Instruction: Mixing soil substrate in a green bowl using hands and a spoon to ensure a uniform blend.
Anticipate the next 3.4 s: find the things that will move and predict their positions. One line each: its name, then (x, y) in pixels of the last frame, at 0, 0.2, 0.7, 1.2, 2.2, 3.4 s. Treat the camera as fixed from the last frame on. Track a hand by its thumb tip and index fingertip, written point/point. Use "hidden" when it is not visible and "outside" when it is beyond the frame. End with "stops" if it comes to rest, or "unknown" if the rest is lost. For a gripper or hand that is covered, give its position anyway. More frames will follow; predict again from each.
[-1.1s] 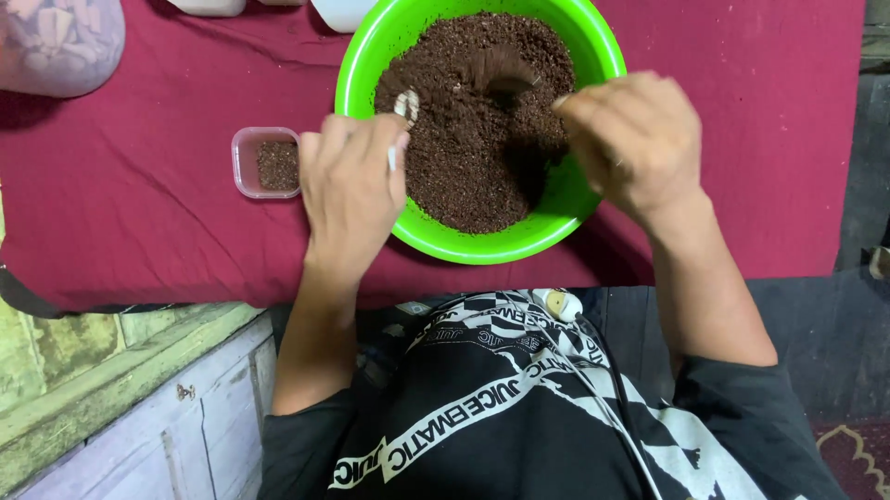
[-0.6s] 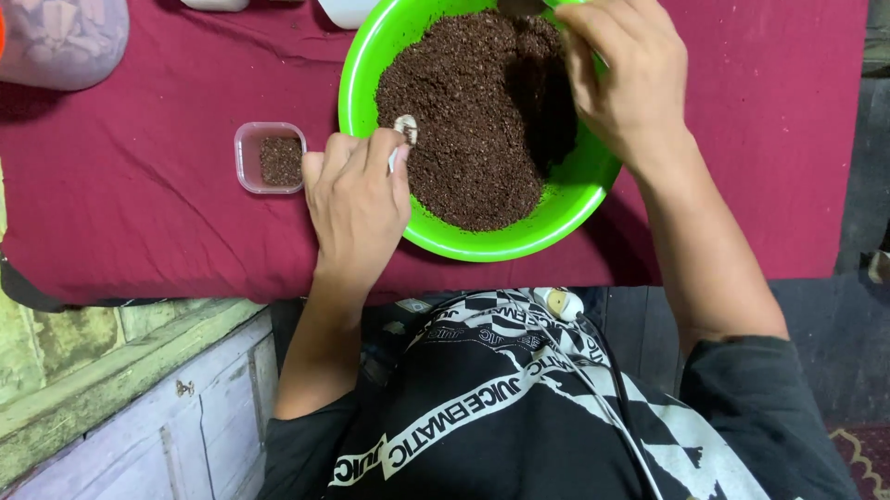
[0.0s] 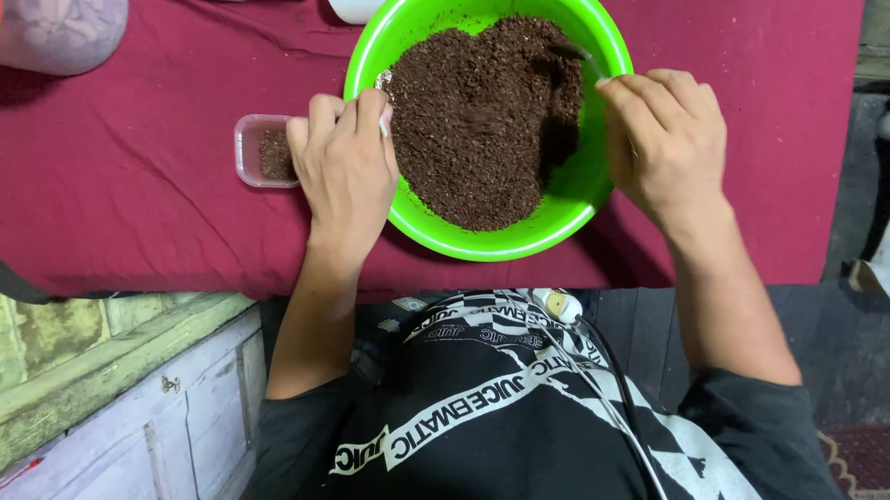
green plastic bowl of soil: (488, 117) (488, 117) (488, 117) (488, 117) (486, 115) (656, 14)
metal spoon: (594, 72) (542, 133) (521, 189) (502, 169) (610, 118) (780, 65)
small white plastic spoon: (384, 108) (424, 130) (419, 190) (424, 182) (373, 153) (529, 3)
left hand: (382, 110)/(381, 120) (431, 134)/(427, 132) (424, 195)/(426, 193) (428, 189)/(428, 189) (381, 149)/(376, 122) outside
right hand: (611, 92)/(602, 84) (547, 162)/(542, 146) (551, 204)/(534, 197) (529, 183)/(512, 172) (636, 99)/(631, 61) (806, 56)/(823, 15)

